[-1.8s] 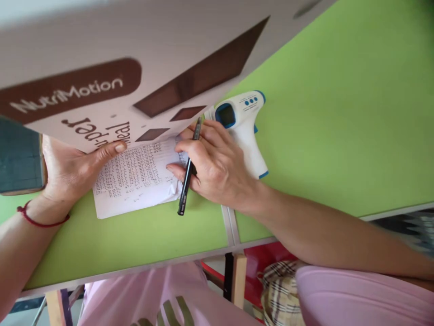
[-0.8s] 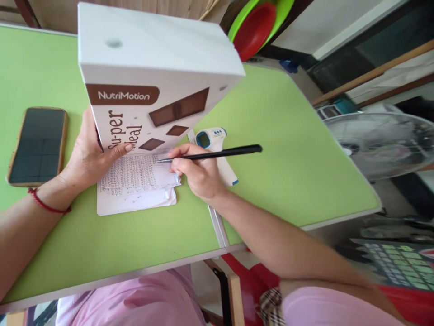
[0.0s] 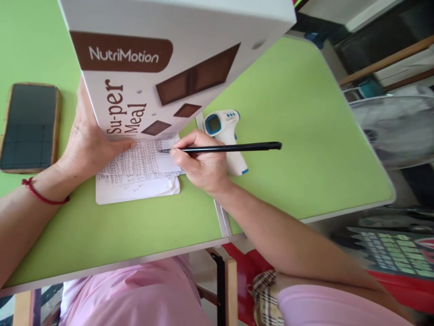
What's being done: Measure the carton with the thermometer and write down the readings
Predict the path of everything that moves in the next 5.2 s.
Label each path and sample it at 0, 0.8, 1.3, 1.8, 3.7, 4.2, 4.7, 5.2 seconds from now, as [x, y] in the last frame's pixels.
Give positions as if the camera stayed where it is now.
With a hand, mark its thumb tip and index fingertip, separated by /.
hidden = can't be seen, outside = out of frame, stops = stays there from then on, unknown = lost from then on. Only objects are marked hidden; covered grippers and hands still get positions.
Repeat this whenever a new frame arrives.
white NutriMotion carton: [163, 62] [163, 62] [162, 61] [162, 61] [162, 58] [155, 53] [156, 93] [156, 95]
black pen: [221, 149] [220, 150] [220, 148] [222, 149] [211, 177] [124, 185] stops
white and blue infrared thermometer: [226, 132] [226, 132] [226, 132] [226, 132] [226, 132] [226, 132] [227, 125] [193, 194]
left hand: [132, 141]/[116, 103] [123, 142]/[115, 104] [129, 140]/[115, 103] [124, 142]/[116, 104] [139, 134]/[119, 98] [138, 135]/[110, 97] [134, 152]/[114, 110] [130, 157]/[114, 111]
right hand: [172, 149]/[176, 154] [172, 150]/[177, 155] [171, 150]/[178, 155] [173, 150]/[180, 156] [188, 147]/[182, 146] [184, 160]/[184, 156] [210, 139]/[223, 134] [175, 228]/[182, 212]

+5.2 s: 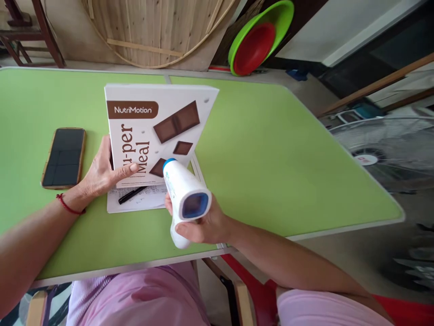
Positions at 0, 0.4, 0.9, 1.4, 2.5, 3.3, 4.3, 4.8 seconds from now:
white NutriMotion carton: [156, 131] [156, 130] [156, 131] [156, 130] [137, 102] [152, 106] stops
black pen: [133, 194] [133, 194] [133, 194] [133, 194] [133, 194] [151, 188] [205, 175] [204, 178]
white and blue infrared thermometer: [184, 199] [172, 198] [172, 199] [171, 200] [195, 150] [199, 156] stops
left hand: [138, 172]/[128, 141] [139, 170]/[130, 140] [139, 171]/[128, 141] [139, 170]/[130, 139] [132, 157]/[108, 124] [139, 155]/[123, 123] [143, 164]/[112, 119] [147, 164]/[114, 118]
right hand: [172, 227]/[178, 214] [160, 223]/[168, 213] [160, 223]/[171, 219] [160, 223]/[170, 219] [187, 166]/[192, 154] [171, 180]/[167, 178] [172, 174]/[172, 175] [171, 175]/[172, 176]

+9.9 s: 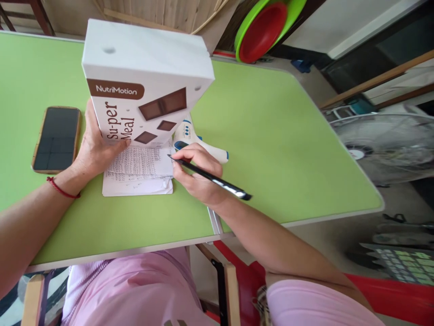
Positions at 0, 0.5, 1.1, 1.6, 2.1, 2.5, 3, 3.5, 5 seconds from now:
white NutriMotion carton: [144, 82] [144, 83] [145, 83] [146, 84] [151, 86] [147, 81] [153, 91] stops
black pen: [210, 177] [142, 184] [135, 196] stops
white and blue infrared thermometer: [195, 141] [195, 141] [195, 141] [189, 144] [220, 114] [198, 159] [194, 158] [175, 164] [176, 164]
right hand: [176, 163]/[173, 161] [163, 178]/[154, 172] [163, 179]/[165, 167] [189, 161]/[197, 148] [203, 134]/[211, 120] [177, 186]/[174, 163] [177, 182]/[170, 164] [165, 184]/[165, 178] [166, 185]/[165, 178]

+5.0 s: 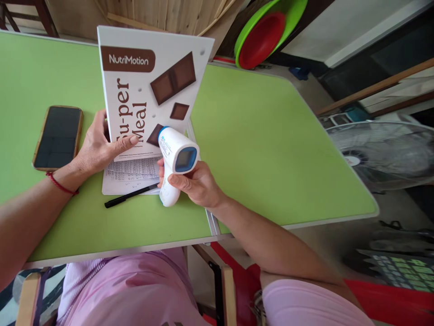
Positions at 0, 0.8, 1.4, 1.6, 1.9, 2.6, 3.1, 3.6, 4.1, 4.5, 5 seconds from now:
white NutriMotion carton: [151, 91] [147, 89] [153, 90] [146, 90] [146, 89] [135, 70] [134, 74] [130, 74] [135, 73] stops
black pen: [134, 194] [134, 194] [134, 194] [134, 194] [134, 194] [134, 194] [134, 194] [135, 197] [203, 157] stops
white and blue infrared thermometer: [175, 161] [173, 161] [176, 162] [173, 160] [174, 161] [189, 135] [187, 139] [194, 141] stops
left hand: [140, 144]/[123, 116] [139, 145]/[121, 115] [140, 146]/[124, 117] [139, 143]/[123, 117] [138, 142]/[120, 115] [128, 138]/[100, 98] [126, 136]/[102, 94] [129, 140]/[96, 89] [134, 145]/[94, 92] [132, 144]/[97, 95] [131, 144]/[99, 92]
right hand: [165, 182]/[164, 177] [165, 181]/[168, 179] [164, 183]/[166, 177] [165, 181]/[166, 176] [165, 181]/[167, 175] [179, 152]/[186, 136] [180, 151]/[191, 132] [156, 189]/[158, 187] [169, 160]/[171, 160] stops

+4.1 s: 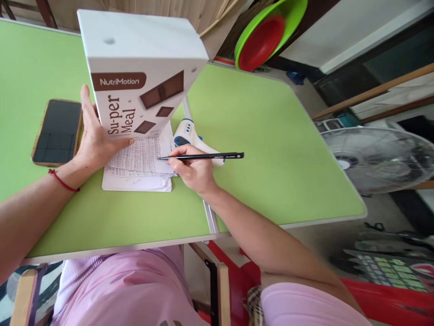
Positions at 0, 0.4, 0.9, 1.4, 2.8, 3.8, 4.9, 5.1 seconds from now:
black pen: [202, 157] [200, 158] [201, 158] [201, 158] [205, 157] [202, 157] [218, 171] [230, 165]
left hand: [135, 143]/[97, 90] [133, 142]/[100, 92] [132, 142]/[102, 90] [133, 141]/[102, 87] [133, 139]/[105, 90] [133, 138]/[105, 88] [132, 136]/[110, 97] [132, 135]/[110, 98]
right hand: [169, 159]/[171, 159] [169, 159]/[169, 161] [168, 159]/[169, 161] [168, 160]/[170, 161] [173, 158]/[174, 161] [171, 158]/[173, 162] [181, 158]/[183, 153] [184, 159]/[183, 156]

